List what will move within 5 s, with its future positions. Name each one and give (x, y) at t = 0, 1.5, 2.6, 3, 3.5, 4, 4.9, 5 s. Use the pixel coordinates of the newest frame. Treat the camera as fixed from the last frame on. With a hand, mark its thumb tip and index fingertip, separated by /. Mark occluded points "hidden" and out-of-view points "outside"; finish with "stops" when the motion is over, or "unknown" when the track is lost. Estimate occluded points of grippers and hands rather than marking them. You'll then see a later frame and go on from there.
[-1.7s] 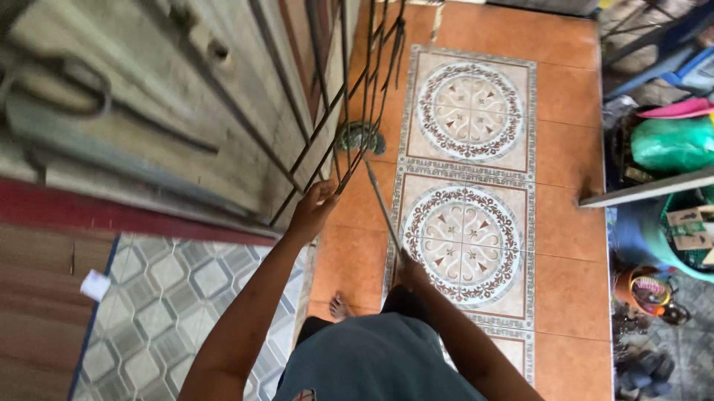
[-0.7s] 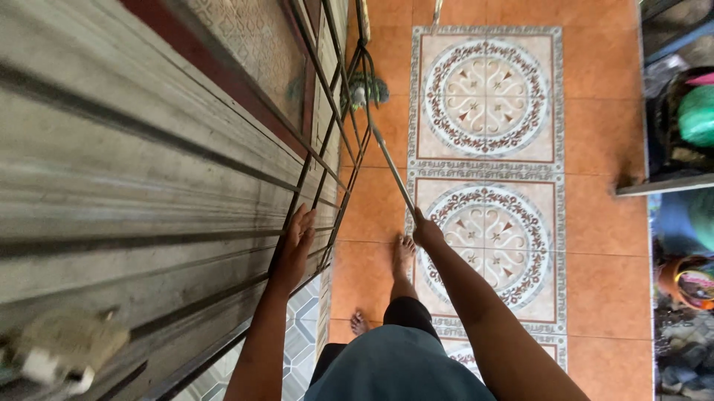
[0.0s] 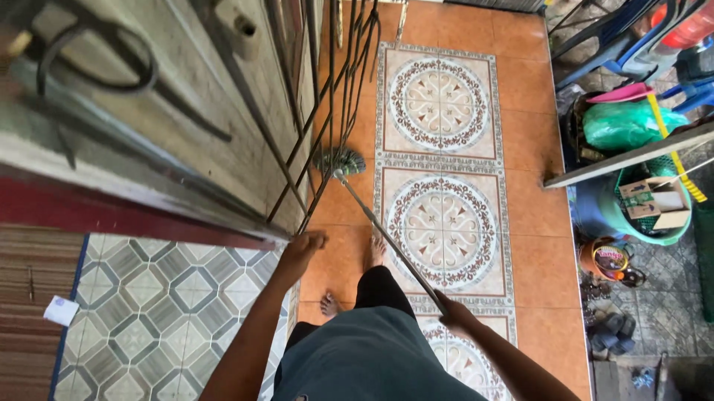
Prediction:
round-headed mop with metal handle: (373, 217) (417, 382) (344, 254) (353, 261) (392, 349) outside (444, 329) (448, 324)
metal grille gate: (296, 106) (309, 135) stops
left hand: (321, 238)/(326, 237) outside (292, 377)/(299, 369) (323, 354)/(328, 356) outside/(397, 392) outside (470, 390)/(457, 344) (473, 389)/(463, 344)
right hand: (440, 314)/(434, 283) outside (360, 314)/(363, 306) (385, 342)/(391, 325) outside outside outside outside

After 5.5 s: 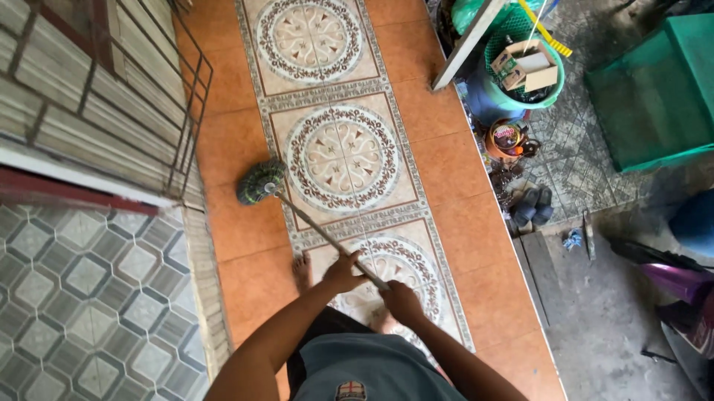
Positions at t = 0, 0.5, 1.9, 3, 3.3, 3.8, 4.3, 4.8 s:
round-headed mop with metal handle: (314, 226) (397, 267) (389, 156) (468, 156) (488, 165) (484, 185) (452, 93) (441, 78)
left hand: (369, 281)/(361, 249) (451, 343)/(447, 312) (440, 215)/(425, 185) (499, 204)/(483, 192) (531, 223)/(529, 214) (523, 244)/(529, 221) (474, 161)/(470, 132) (462, 134)/(460, 108)
right hand: (382, 289)/(385, 288) (481, 362)/(480, 362) (457, 216)/(453, 214) (505, 212)/(507, 211) (552, 238)/(546, 244) (535, 245)/(534, 253) (489, 148)/(488, 155) (470, 128)/(470, 136)

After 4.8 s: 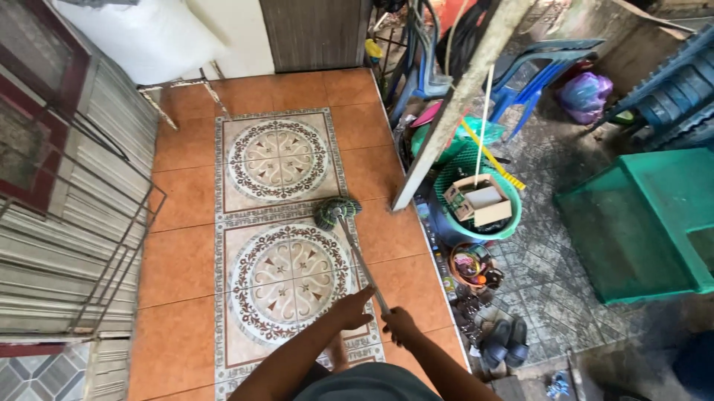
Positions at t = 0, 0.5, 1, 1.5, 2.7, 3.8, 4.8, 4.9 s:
round-headed mop with metal handle: (357, 252) (400, 304) (418, 336) (383, 267) (384, 210) (376, 185) (386, 217) (390, 248)
left hand: (369, 322)/(372, 289) (434, 392)/(441, 363) outside (401, 349)/(403, 320) (370, 252)/(369, 243) (336, 249)/(337, 242) (333, 280)/(338, 278) (343, 279)/(348, 278)
right hand: (382, 313)/(385, 319) (459, 393)/(457, 397) outside (410, 340)/(408, 333) (422, 285)/(425, 269) (417, 259)/(417, 244) (420, 304)/(424, 284) (439, 367)/(444, 342)

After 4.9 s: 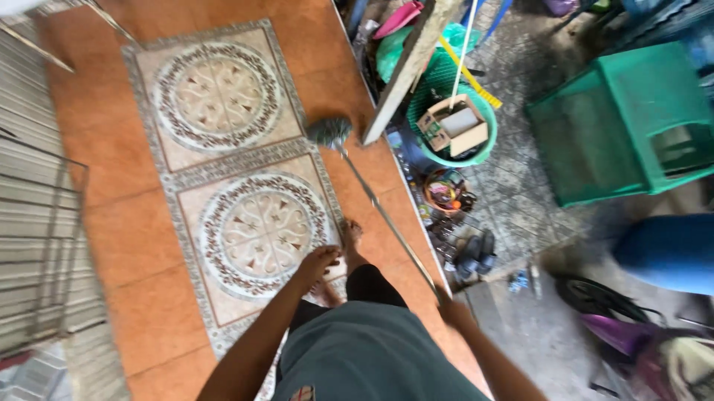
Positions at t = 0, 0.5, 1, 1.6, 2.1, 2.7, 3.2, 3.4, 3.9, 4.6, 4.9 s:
round-headed mop with metal handle: (375, 202) (390, 211) (437, 262) (474, 299) (454, 235) (498, 312) (511, 301) (495, 261) (466, 224) (541, 363) (554, 389)
left hand: (335, 252)/(340, 248) (374, 284)/(376, 280) (431, 337)/(430, 331) (472, 376)/(468, 368) (452, 349)/(451, 340) (509, 338)/(505, 334) (538, 383)/(531, 376) (516, 388)/(510, 377) (476, 355)/(473, 349) outside/(560, 397) outside
right hand: (437, 309)/(439, 285) (436, 292)/(439, 277) (505, 363)/(502, 344) (528, 370)/(526, 363) (495, 272)/(494, 275) outside (572, 374)/(566, 357) (539, 312)/(534, 302) (507, 275)/(504, 268) outside outside

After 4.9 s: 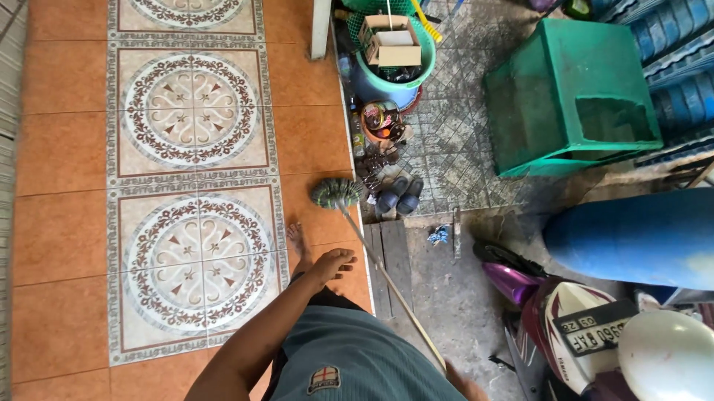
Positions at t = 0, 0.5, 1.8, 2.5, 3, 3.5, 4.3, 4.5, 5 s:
round-headed mop with metal handle: (378, 265) (334, 131) (349, 291) (296, 195) (214, 74) (227, 143) (284, 312) (264, 267) (177, 138)
left hand: (348, 253)/(353, 255) (311, 218)/(317, 219) (323, 298)/(329, 294) (266, 272)/(276, 267) (211, 211)/(221, 213) (214, 191)/(223, 192) (223, 336)/(231, 333) (205, 321)/(215, 318) (141, 257)/(153, 257)
right hand: (440, 360)/(443, 337) (373, 189)/(375, 182) outside/(414, 385) (354, 264)/(355, 248) (239, 126)/(249, 126) (260, 223)/(269, 204) outside/(344, 399) (324, 371)/(325, 346) (228, 197)/(229, 184)

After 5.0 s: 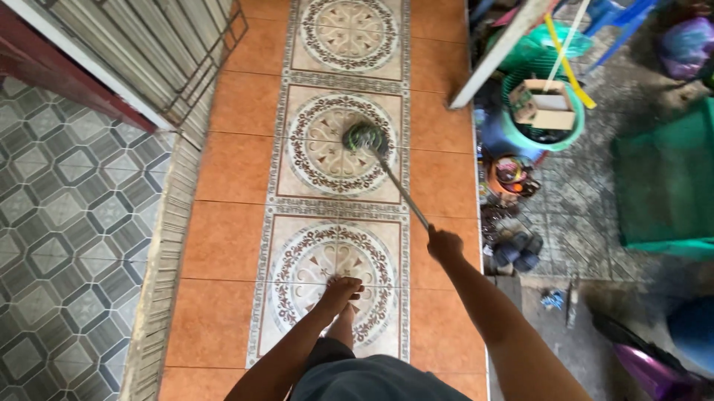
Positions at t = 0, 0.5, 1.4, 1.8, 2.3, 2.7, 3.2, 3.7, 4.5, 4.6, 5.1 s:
round-headed mop with metal handle: (394, 180) (366, 198) (345, 386) (330, 379) (313, 372) (324, 294) (300, 264) (297, 339) outside outside (271, 344)
left hand: (356, 284)/(360, 285) (343, 284)/(348, 283) outside outside outside (206, 367)/(219, 361) (208, 379)/(221, 370) outside outside outside outside/(237, 399)
right hand: (432, 240)/(431, 228) (386, 281)/(392, 272) outside unknown

